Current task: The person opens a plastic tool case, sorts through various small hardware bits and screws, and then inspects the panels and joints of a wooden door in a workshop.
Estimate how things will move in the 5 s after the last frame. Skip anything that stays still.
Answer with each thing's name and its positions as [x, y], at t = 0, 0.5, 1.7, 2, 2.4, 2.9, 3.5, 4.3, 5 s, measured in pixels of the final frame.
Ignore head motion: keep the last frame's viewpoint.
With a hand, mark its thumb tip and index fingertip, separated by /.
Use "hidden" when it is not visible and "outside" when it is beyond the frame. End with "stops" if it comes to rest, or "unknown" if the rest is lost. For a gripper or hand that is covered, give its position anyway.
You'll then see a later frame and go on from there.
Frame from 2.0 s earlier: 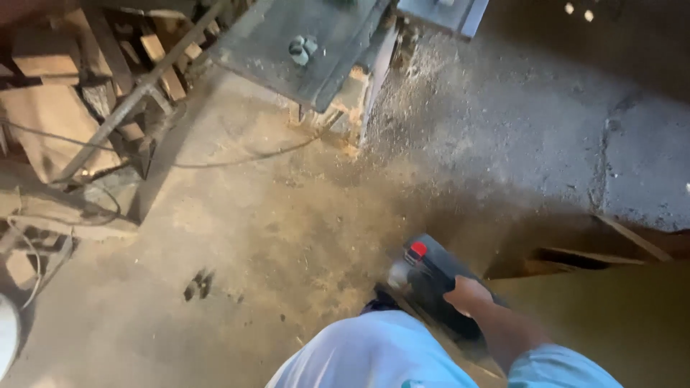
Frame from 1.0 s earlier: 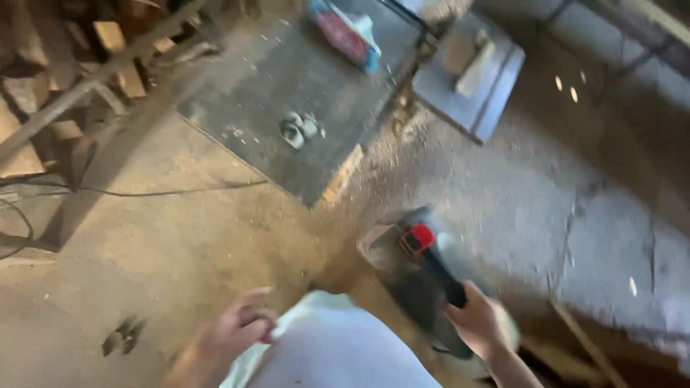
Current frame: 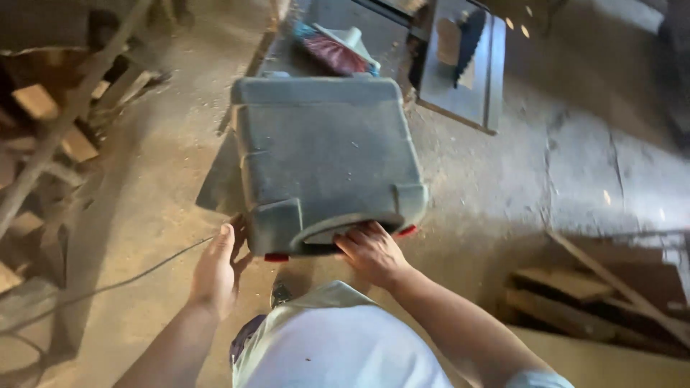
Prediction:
dark grey plastic tool case with red latches: [326, 164] [339, 136] [336, 138] [338, 137] [326, 139] [326, 142] [318, 141] [313, 142] [292, 166]
left hand: [226, 226]/[239, 212] [318, 212]/[304, 171] [364, 148]/[358, 126] [270, 235]/[269, 244] [282, 227]/[289, 244] [276, 239]/[285, 248] [277, 236]/[289, 240] [258, 271]/[263, 265] [260, 289]/[266, 278]
right hand: [339, 254]/[335, 239] [400, 217]/[396, 226] [399, 223]/[394, 225] [391, 244]/[389, 239] [340, 240]/[335, 221] [326, 244]/[336, 235] [295, 146]/[295, 98] [321, 206]/[325, 202] [307, 219]/[324, 210]

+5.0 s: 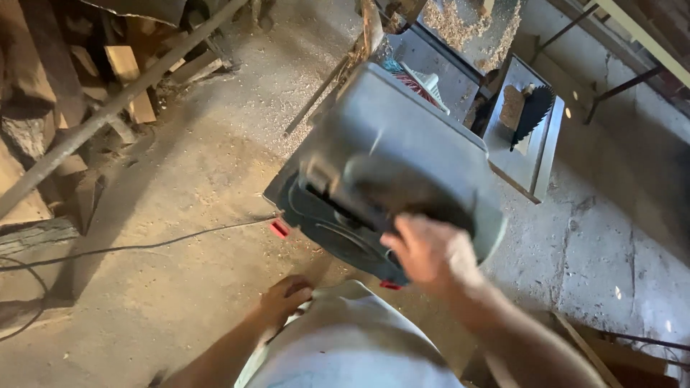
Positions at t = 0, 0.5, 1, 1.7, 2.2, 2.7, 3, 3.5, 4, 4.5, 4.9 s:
dark grey plastic tool case with red latches: [383, 185] [417, 150] [426, 140] [429, 171] [436, 171] [366, 183] [356, 182] [367, 180] [388, 177] [451, 166] [450, 165]
left hand: [309, 290]/[312, 282] [341, 245]/[342, 248] [330, 237]/[339, 242] [283, 200]/[268, 198] [298, 184]/[277, 186] [261, 193]/[252, 218] [256, 193]/[242, 201] [268, 202]/[256, 207] [298, 207]/[284, 211] [328, 224]/[312, 207] [338, 227]/[321, 211]
right hand: [388, 237]/[406, 233] [537, 65]/[567, 20] [533, 30]/[557, 4] [535, 151]/[546, 137] [558, 161]/[537, 163] [509, 267]/[504, 271] [506, 303]/[521, 314] [525, 233]/[514, 232] [549, 207]/[552, 199] [533, 202]/[533, 196] [533, 202]/[531, 197]

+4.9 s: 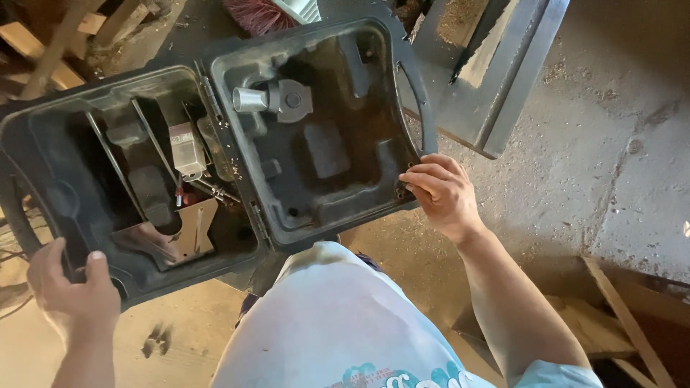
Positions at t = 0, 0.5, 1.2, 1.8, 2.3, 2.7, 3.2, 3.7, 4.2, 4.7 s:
dark grey plastic tool case with red latches: [231, 156] [230, 155] [230, 159] [232, 157] [232, 158] [232, 156] [215, 154] [212, 156] stops
left hand: [92, 257]/[61, 241] [104, 254]/[73, 239] [105, 254]/[80, 240] [108, 254]/[82, 240] [87, 264]/[44, 250] [83, 272]/[37, 276] [65, 275]/[53, 285] [61, 280]/[47, 291] [67, 281]/[31, 287] [65, 282]/[15, 295]
right hand: [408, 183]/[404, 177] [406, 184]/[404, 178] [401, 184]/[409, 183] [432, 177]/[438, 158] [449, 180]/[429, 194] [450, 178]/[421, 172] [439, 175]/[405, 176] [431, 177]/[403, 180] [415, 186]/[415, 172] [415, 182]/[394, 182]

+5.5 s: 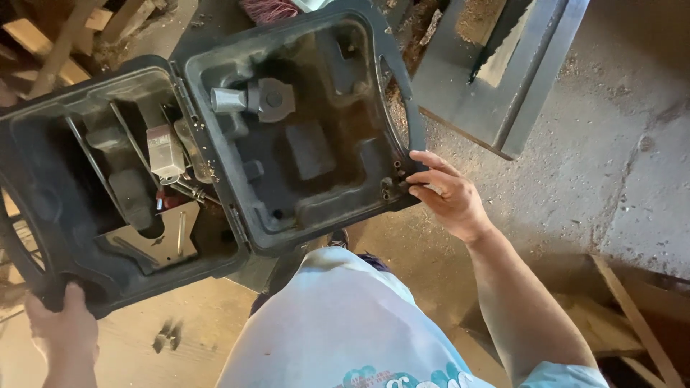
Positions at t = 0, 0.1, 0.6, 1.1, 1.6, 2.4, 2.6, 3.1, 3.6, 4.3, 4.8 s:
left hand: [70, 285]/[25, 296] [71, 285]/[29, 295] [72, 284]/[48, 290] [72, 284]/[46, 290] [72, 285]/[25, 293] [72, 284]/[25, 295] [73, 285]/[34, 290] [72, 284]/[25, 294] [75, 285]/[27, 287] [74, 287]/[55, 290] [75, 287]/[54, 289]

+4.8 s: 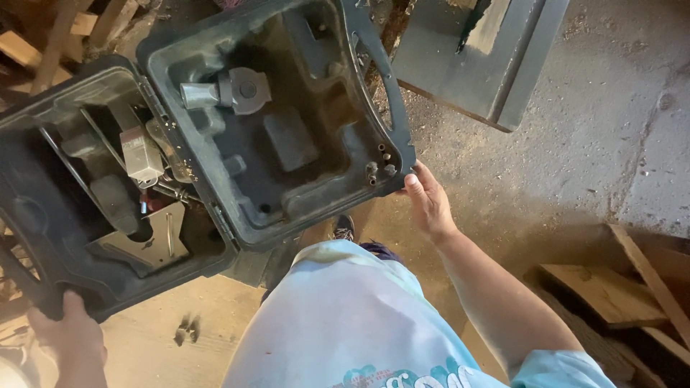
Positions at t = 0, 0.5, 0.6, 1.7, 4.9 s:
right hand: [410, 174]/[396, 164] [409, 176]/[395, 165] [409, 176]/[395, 166] [396, 192]/[384, 199] unknown

